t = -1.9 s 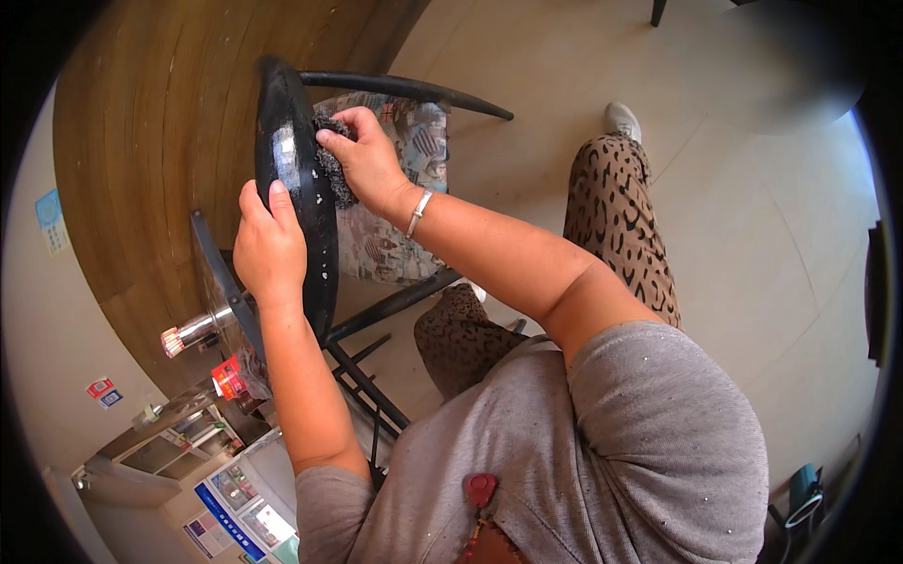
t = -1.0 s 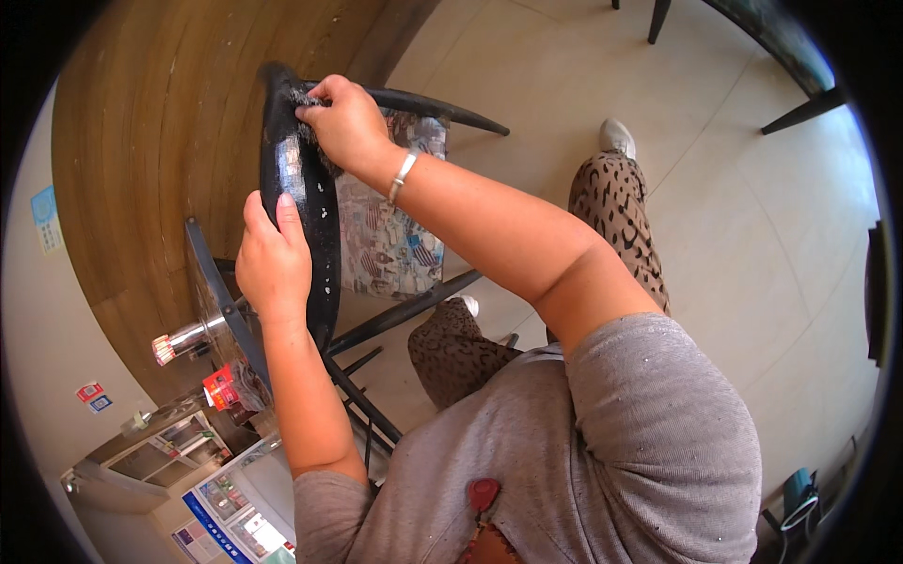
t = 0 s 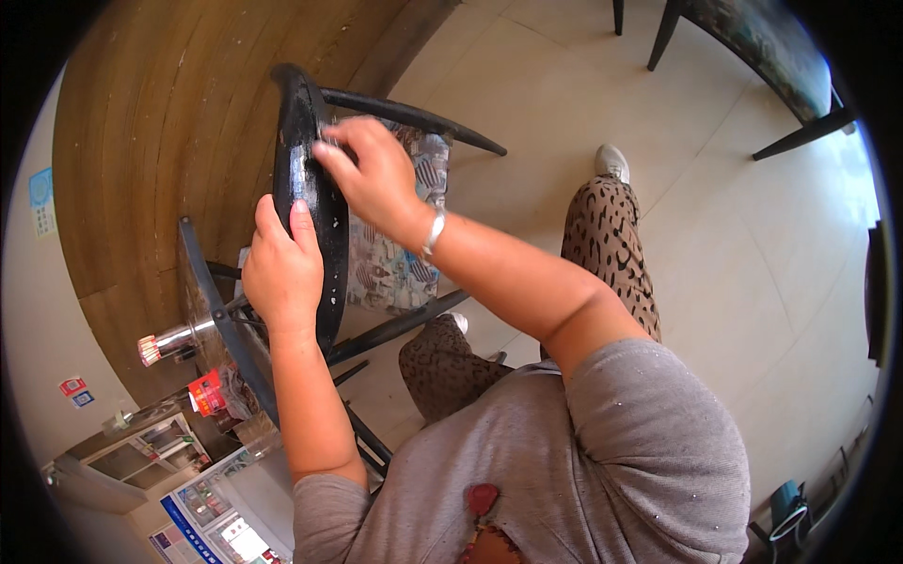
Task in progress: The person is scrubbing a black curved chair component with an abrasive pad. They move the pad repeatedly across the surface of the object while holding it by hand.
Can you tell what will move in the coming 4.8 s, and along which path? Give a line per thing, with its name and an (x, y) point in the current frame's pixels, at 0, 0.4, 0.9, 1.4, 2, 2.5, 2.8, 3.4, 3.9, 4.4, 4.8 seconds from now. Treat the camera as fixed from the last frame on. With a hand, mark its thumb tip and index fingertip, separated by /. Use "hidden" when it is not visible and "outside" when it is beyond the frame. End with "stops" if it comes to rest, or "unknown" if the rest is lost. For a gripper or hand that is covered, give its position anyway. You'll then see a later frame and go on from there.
steel wool scouring pad: (333, 147) (349, 150) (344, 152) (346, 155) (325, 101) (320, 85) (324, 160) (374, 187) (423, 192) (410, 220) (387, 232)
black chair with curved backrest and patterned seat: (339, 226) (339, 219) (336, 221) (337, 226) (345, 208) (341, 206) (339, 217) (339, 221) (375, 217) (362, 232) (349, 215)
left hand: (299, 204)/(268, 198) (301, 201)/(267, 195) (302, 201)/(271, 197) (301, 202)/(271, 196) (305, 196)/(276, 193) (306, 196)/(277, 191) (301, 203)/(270, 196) (332, 211)/(272, 197) (377, 265)/(313, 223) (271, 359)/(263, 346) (236, 311)/(242, 300)
right hand: (322, 152)/(332, 142) (331, 132)/(338, 126) (328, 134)/(334, 125) (324, 127)/(330, 118) (302, 94)/(314, 79) (298, 72)/(308, 61) (310, 147)/(315, 130) (348, 164)/(349, 158) (409, 144)/(401, 143) (383, 158)/(359, 171) (366, 175)/(343, 179)

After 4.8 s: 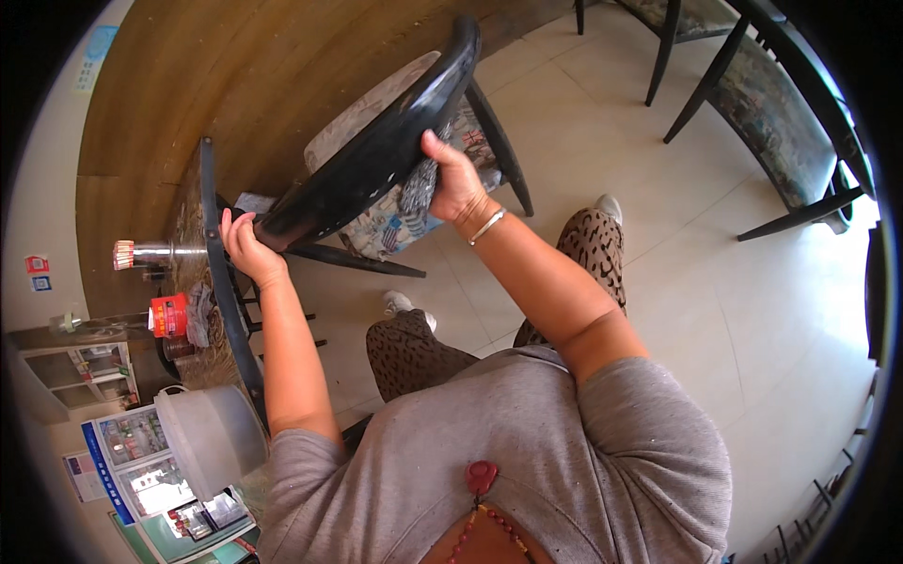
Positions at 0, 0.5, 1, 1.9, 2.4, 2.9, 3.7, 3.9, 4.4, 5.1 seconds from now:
steel wool scouring pad: (420, 186) (436, 208) (407, 171) (406, 150) (403, 159) (442, 111) (424, 130) (438, 113) (431, 139) (394, 132)
black chair with curved backrest and patterned seat: (388, 166) (387, 170) (392, 169) (401, 131) (411, 124) (409, 137) (398, 151) (403, 150) (397, 153) (384, 154)
left hand: (244, 222)/(253, 215) (351, 153)/(340, 133) (371, 123)/(360, 148) (410, 80)/(380, 101) (411, 80)/(377, 98) (425, 83)/(385, 87) (406, 67)/(396, 93) (409, 64)/(405, 90) (411, 66)/(403, 86) (405, 57)/(405, 73)
right hand: (423, 133)/(399, 132) (434, 168)/(431, 166) (404, 164)/(425, 149) (401, 152)/(418, 143) (404, 143)/(418, 143) (443, 98)/(448, 99) (418, 119)/(429, 111) (436, 107)/(446, 101) (416, 144)/(427, 133) (405, 131)/(399, 114)

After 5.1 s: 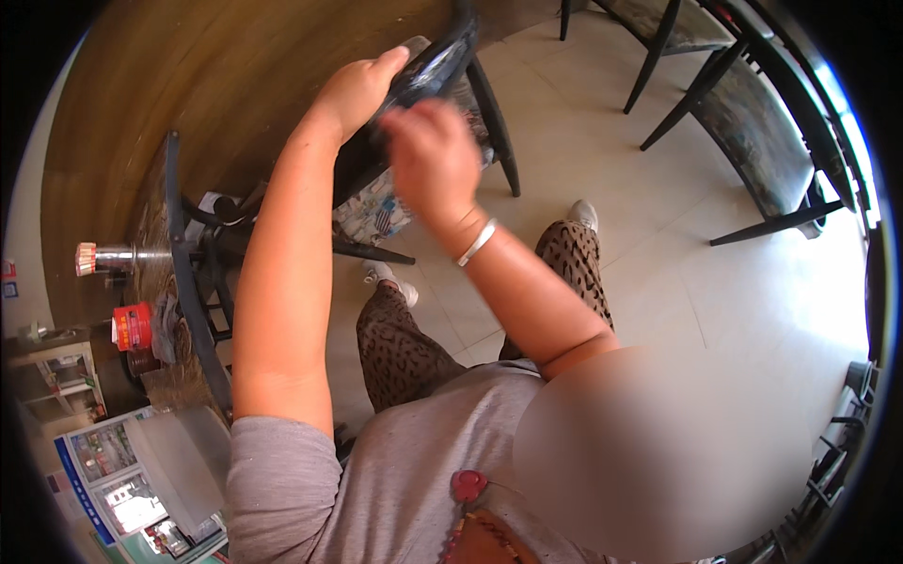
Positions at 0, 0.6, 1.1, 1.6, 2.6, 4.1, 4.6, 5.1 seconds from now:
steel wool scouring pad: (391, 133) (442, 103) (438, 99) (435, 117) (438, 95) (429, 114) (383, 156) (408, 138)
black chair with curved backrest and patterned seat: (372, 155) (388, 147) (398, 148) (398, 137) (406, 124) (403, 120) stops
left hand: (407, 51)/(399, 69) (425, 45)/(418, 77) (441, 71)/(409, 65) (418, 75)/(393, 72) (409, 72)/(386, 65) (407, 71)/(384, 64) (400, 72)/(378, 65) (395, 65)/(378, 67)
right hand: (401, 132)/(398, 113) (433, 104)/(431, 88) (439, 95)/(444, 78) (433, 109)/(446, 100) (444, 81)/(451, 80) (442, 98)/(441, 96) (392, 137)/(401, 132) (408, 132)/(419, 127)

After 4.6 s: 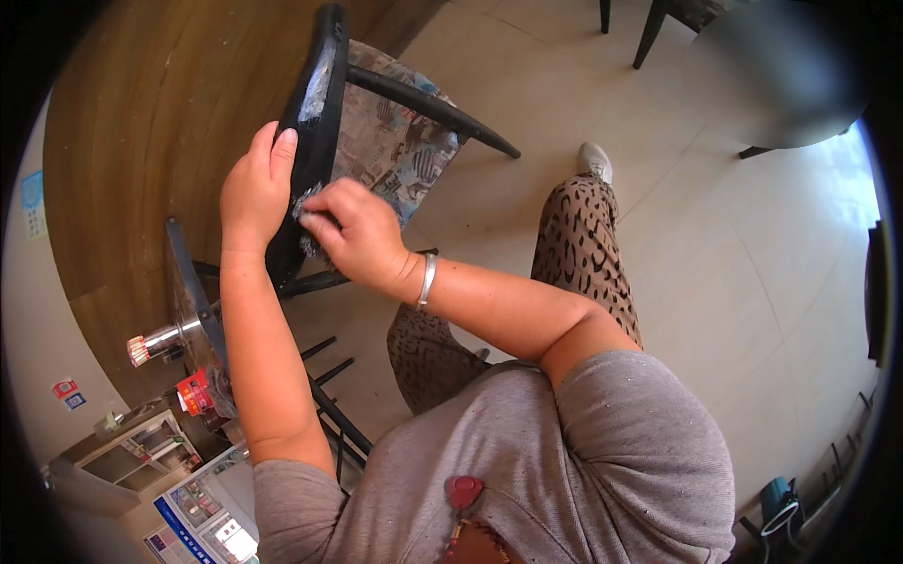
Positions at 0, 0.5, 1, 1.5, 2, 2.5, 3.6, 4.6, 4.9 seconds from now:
steel wool scouring pad: (312, 220) (332, 186) (359, 84) (357, 116) (339, 127) (351, 89) (363, 257) (281, 262) (243, 292)
black chair with curved backrest and patterned seat: (325, 161) (324, 160) (329, 159) (335, 158) (328, 162) (334, 157) (298, 223) (274, 255) (285, 251)
right hand: (312, 198)/(320, 187) (331, 180)/(338, 170) (358, 81)/(362, 78) (346, 97)/(349, 89) (341, 95)/(346, 88) (345, 66)/(345, 62) (351, 234)/(351, 212) (254, 203)/(275, 199) (254, 200)/(276, 193)

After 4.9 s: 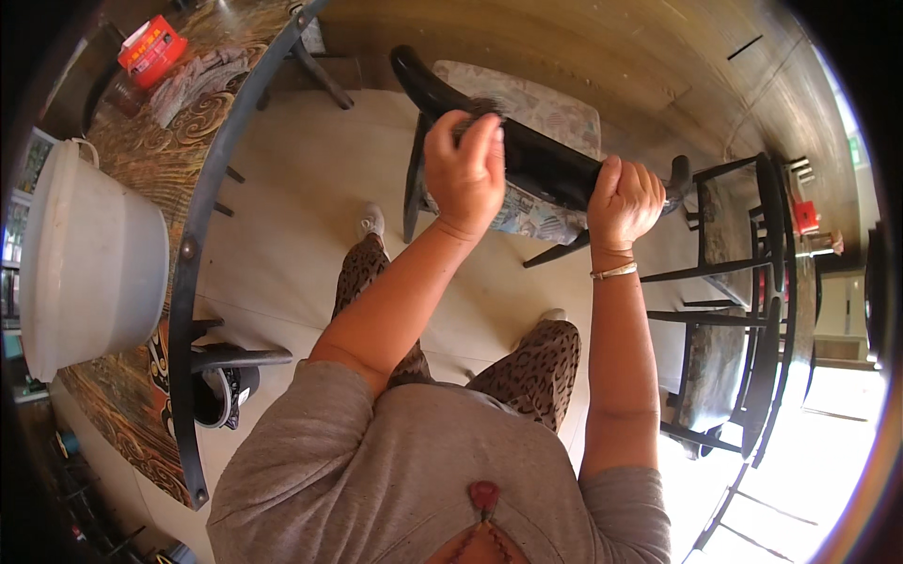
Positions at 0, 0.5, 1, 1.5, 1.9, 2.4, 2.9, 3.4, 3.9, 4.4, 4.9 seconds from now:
steel wool scouring pad: (480, 118) (420, 122) (534, 195) (485, 133) (487, 155) (470, 134) (476, 174) (433, 122) (430, 124) (425, 126) (435, 126)
black chair with curved backrest and patterned seat: (522, 161) (535, 166) (570, 176) (580, 186) (568, 179) (535, 167) (504, 150) (503, 141) stops
left hand: (505, 141)/(503, 126) (442, 129)/(426, 120) (532, 195)/(530, 176) (500, 126)/(484, 105) (491, 149)/(486, 127) (467, 119)/(454, 100) (457, 159)/(459, 153) (445, 130)/(420, 113) (439, 125)/(421, 113) (435, 131)/(420, 127) (444, 128)/(427, 120)
right hand: (611, 156)/(612, 173) (607, 156)/(608, 176) (597, 157)/(600, 176) (598, 152)/(600, 176) (600, 149)/(603, 158) (614, 158)/(612, 170) (624, 164)/(617, 166) (629, 163)/(622, 167) stops

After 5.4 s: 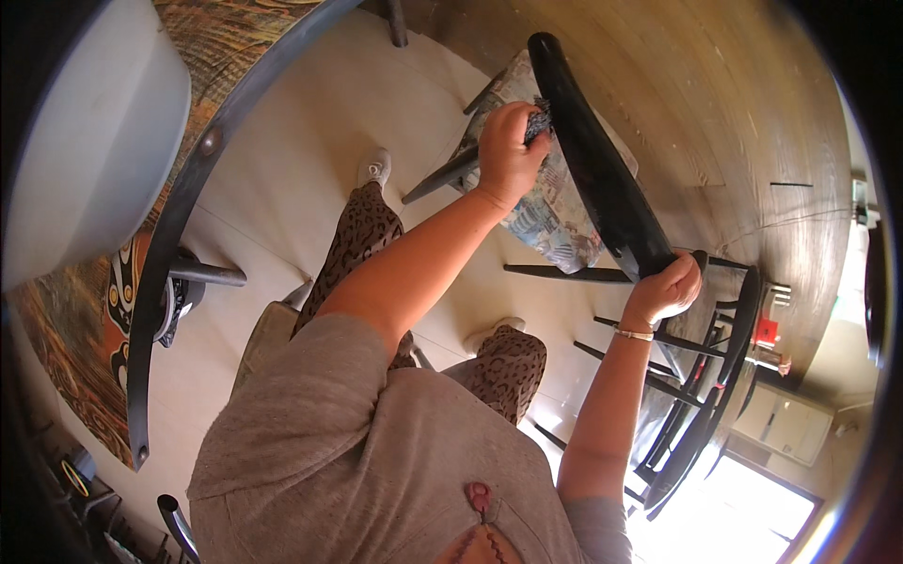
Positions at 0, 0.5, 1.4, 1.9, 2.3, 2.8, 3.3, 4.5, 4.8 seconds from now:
steel wool scouring pad: (536, 125) (534, 131) (506, 119) (593, 137) (593, 110) (586, 80) (563, 38) (615, 196) (580, 84)
black chair with curved backrest and patterned seat: (584, 172) (584, 175) (587, 182) (594, 191) (594, 185) (593, 187) (588, 178) (594, 186) (611, 206)
left hand: (540, 131)/(534, 111) (544, 137)/(533, 111) (521, 113)/(508, 103) (589, 133)/(589, 116) (592, 118)/(585, 105) (586, 99)/(571, 81) (567, 53)/(555, 38) (657, 255)/(660, 243) (587, 111)/(577, 92)

